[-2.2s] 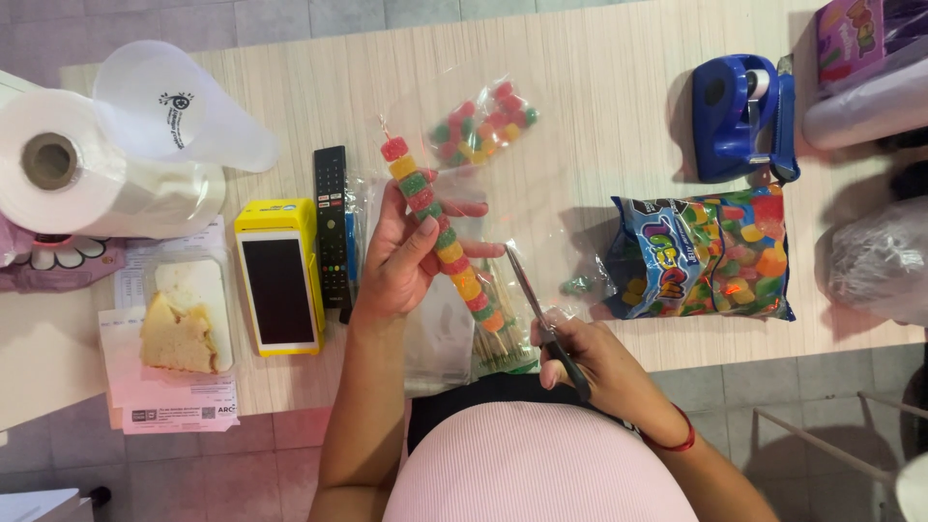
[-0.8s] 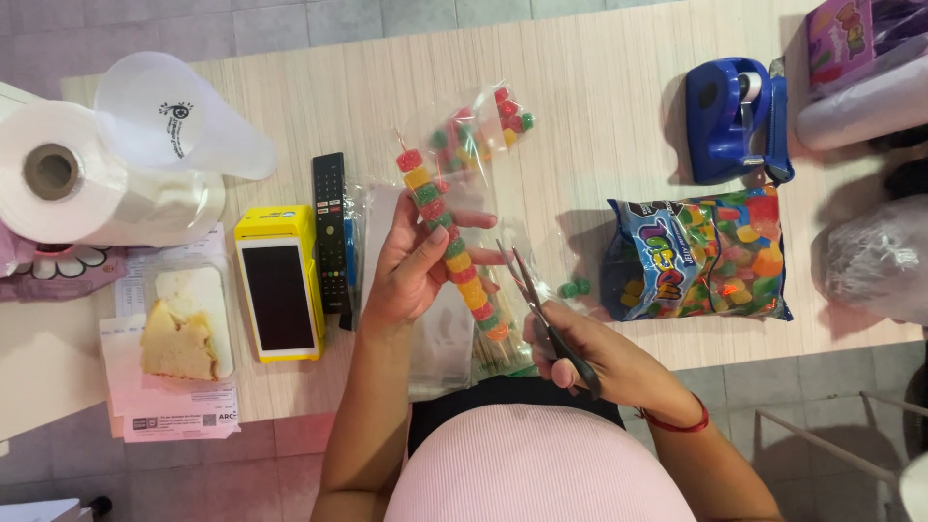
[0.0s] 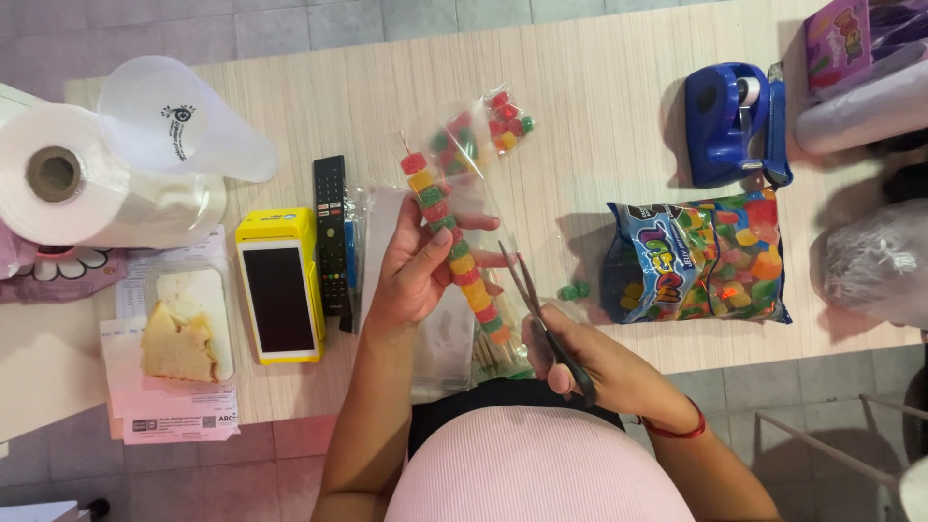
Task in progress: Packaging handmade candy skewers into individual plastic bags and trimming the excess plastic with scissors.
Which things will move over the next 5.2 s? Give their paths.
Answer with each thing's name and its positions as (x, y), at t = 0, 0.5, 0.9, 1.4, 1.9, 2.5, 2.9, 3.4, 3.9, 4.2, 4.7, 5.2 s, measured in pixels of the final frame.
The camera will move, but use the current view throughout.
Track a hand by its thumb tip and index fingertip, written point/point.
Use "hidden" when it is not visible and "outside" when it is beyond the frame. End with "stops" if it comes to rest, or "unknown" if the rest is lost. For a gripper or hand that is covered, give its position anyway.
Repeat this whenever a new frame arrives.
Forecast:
right hand: (548, 386)/(533, 359) (569, 385)/(519, 347) (570, 381)/(528, 353) (570, 394)/(532, 361) (572, 386)/(542, 365) (573, 382)/(543, 362) (568, 376)/(546, 362) (555, 376)/(552, 368) (559, 378)/(545, 361) (558, 375)/(544, 357) (547, 371)/(546, 361) (542, 364)/(541, 352)

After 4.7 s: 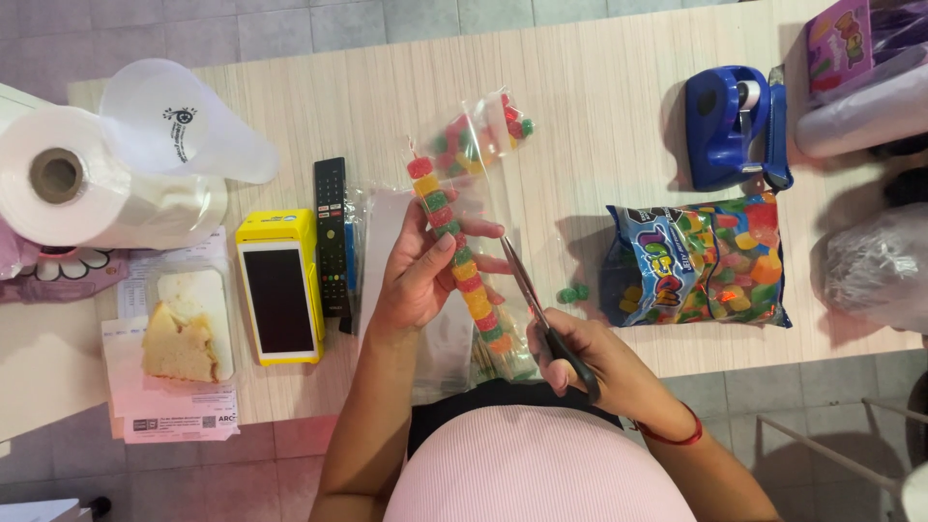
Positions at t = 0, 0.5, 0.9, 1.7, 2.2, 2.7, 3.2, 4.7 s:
gummy candy skewer in clear plastic wrap: (460, 257) (461, 264) (466, 270) (470, 273) (475, 277) (481, 282) stops
black-handled scissors: (545, 322) (541, 322) (537, 312) (535, 308) (537, 301) (541, 294) (536, 291) (540, 283)
left hand: (446, 243)/(450, 198) (451, 252)/(455, 205) (461, 258)/(464, 211) (469, 263)/(472, 213) (474, 270)/(479, 217) (486, 278)/(490, 223) (488, 277)/(492, 228) (494, 280)/(495, 235)
right hand: (542, 377)/(542, 366) (537, 370)/(538, 357) (536, 371)/(529, 348) (529, 366)/(529, 348) (528, 357)/(535, 344) (527, 344)/(527, 332) (526, 346)/(531, 334) (527, 336)/(531, 322)

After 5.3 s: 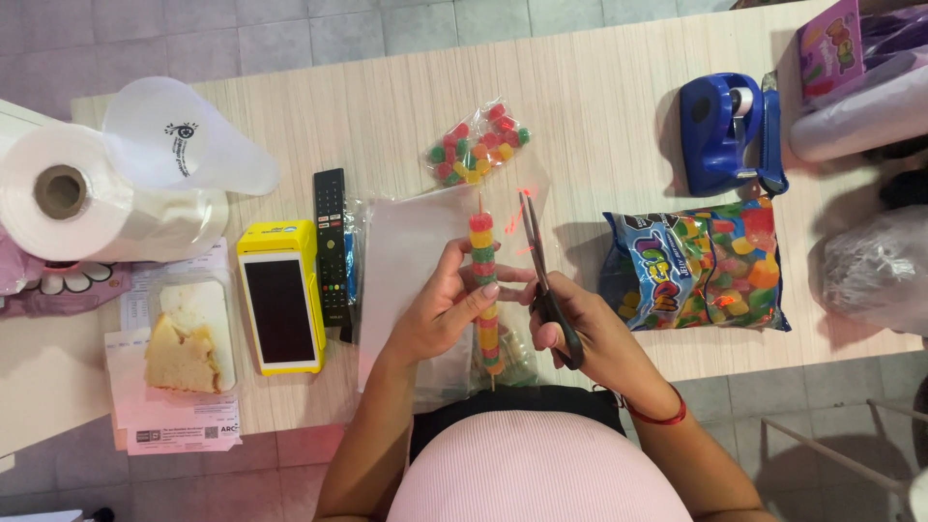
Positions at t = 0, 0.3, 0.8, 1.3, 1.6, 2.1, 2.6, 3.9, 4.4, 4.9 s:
gummy candy skewer in clear plastic wrap: (486, 294) (488, 296) (492, 299) (490, 302) (487, 300) (478, 300) (480, 304) (451, 269) (444, 272) (457, 316)
black-handled scissors: (544, 283) (544, 280) (545, 279) (548, 274) (541, 270) (538, 265) (539, 262) (542, 266) (543, 274) (558, 287)
left hand: (491, 288)/(494, 253) (493, 291)/(498, 254) (496, 294)/(499, 256) (502, 302)/(505, 257) (494, 296)/(495, 257) (490, 294)/(493, 257) (491, 300)/(496, 260) (447, 254)/(435, 226) (433, 256)/(410, 233) (441, 301)/(422, 277)
right hand: (535, 337)/(527, 314) (528, 334)/(519, 309) (529, 324)/(529, 316) (529, 318)/(522, 306) (525, 308)/(530, 311) (532, 309)/(518, 294) (530, 302)/(523, 297) (544, 300)/(559, 293) (562, 294)/(559, 280) (623, 313)/(626, 303)

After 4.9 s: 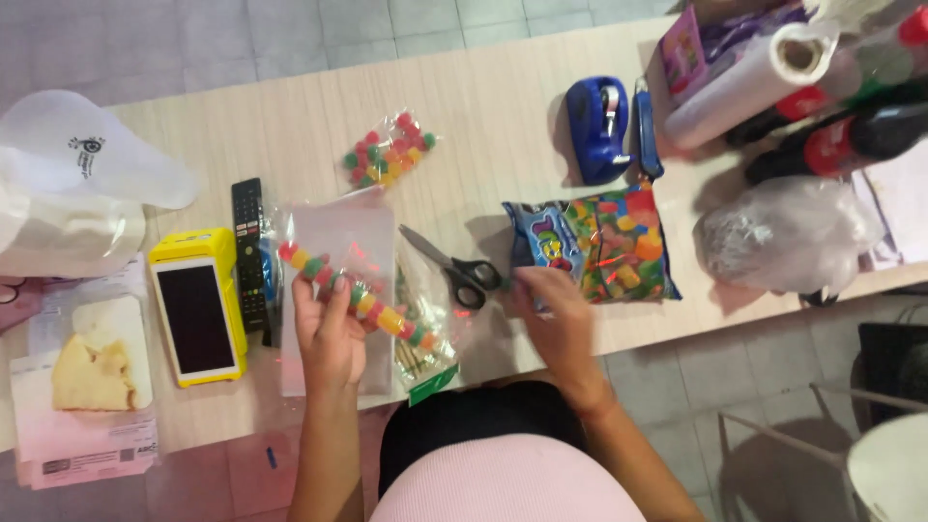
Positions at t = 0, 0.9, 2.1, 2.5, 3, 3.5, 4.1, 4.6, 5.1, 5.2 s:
gummy candy skewer in clear plastic wrap: (357, 297) (449, 288) (545, 250) (566, 266) (578, 277) (570, 274) (572, 270) (575, 272) stops
large Mogul gummy candy bag: (592, 249) (507, 246) (502, 121) stops
left hand: (337, 281)/(321, 262) (445, 266)/(430, 244) (534, 257)/(485, 220) (527, 279)/(529, 273) (558, 299)/(564, 295) (567, 295)/(566, 297) (555, 290)/(559, 285) (551, 278)/(557, 284) (557, 283)/(559, 280) (556, 278)/(558, 275)
right hand: (514, 284)/(512, 272) (552, 293)/(544, 225) (611, 242)/(609, 244) (632, 260)/(626, 262) (637, 289)/(623, 285) (626, 290)/(618, 286) (627, 278)/(613, 280) (623, 270)/(617, 265) (615, 271)/(613, 274) (616, 267)/(612, 272)

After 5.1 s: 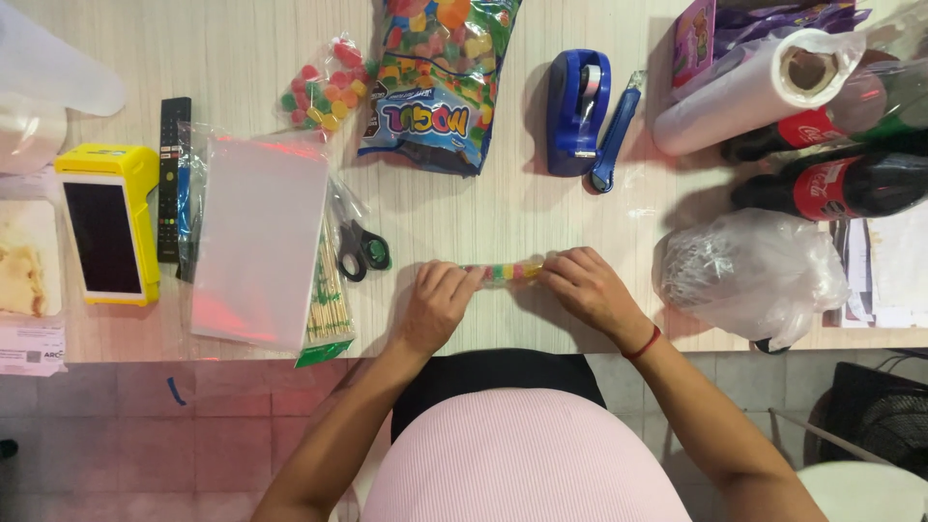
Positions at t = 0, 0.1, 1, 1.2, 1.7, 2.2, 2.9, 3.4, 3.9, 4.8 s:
left hand: (477, 277)/(479, 274) (476, 272)/(478, 269) (477, 294)/(479, 297) (471, 294)/(478, 295) (472, 291)/(476, 280) (468, 271)/(475, 279) (466, 269)/(472, 257) (461, 275)/(450, 265) (447, 295)/(438, 282) (450, 280)/(455, 285)
right hand: (544, 276)/(542, 279) (547, 272)/(543, 276) (549, 293)/(542, 290) (549, 287)/(541, 285) (544, 268)/(540, 268) (552, 258)/(545, 259) (547, 252)/(545, 252) (551, 252)/(547, 250) (556, 256)/(549, 256) (561, 251)/(560, 244)

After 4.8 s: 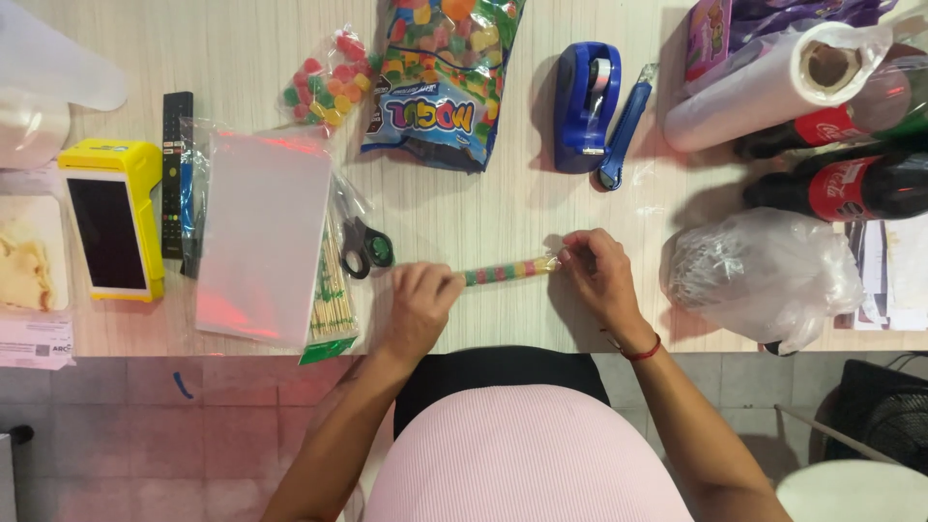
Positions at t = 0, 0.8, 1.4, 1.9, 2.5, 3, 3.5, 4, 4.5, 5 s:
gummy candy skewer in clear plastic wrap: (497, 274) (503, 274) (514, 259) (514, 253) (506, 259) (504, 262) (507, 262) stops
left hand: (453, 280)/(458, 285) (457, 288)/(458, 281) (463, 270)/(467, 272) (465, 267)/(470, 267) (467, 266)/(474, 265) stops
right hand: (566, 251)/(565, 243) (577, 226)/(586, 208) (596, 129)/(597, 139) (591, 173)/(588, 178) (499, 257)/(500, 257) (486, 259)/(497, 260) (488, 265)/(520, 236) (510, 287)/(516, 267) (497, 269)/(493, 254) (501, 265)/(501, 263)

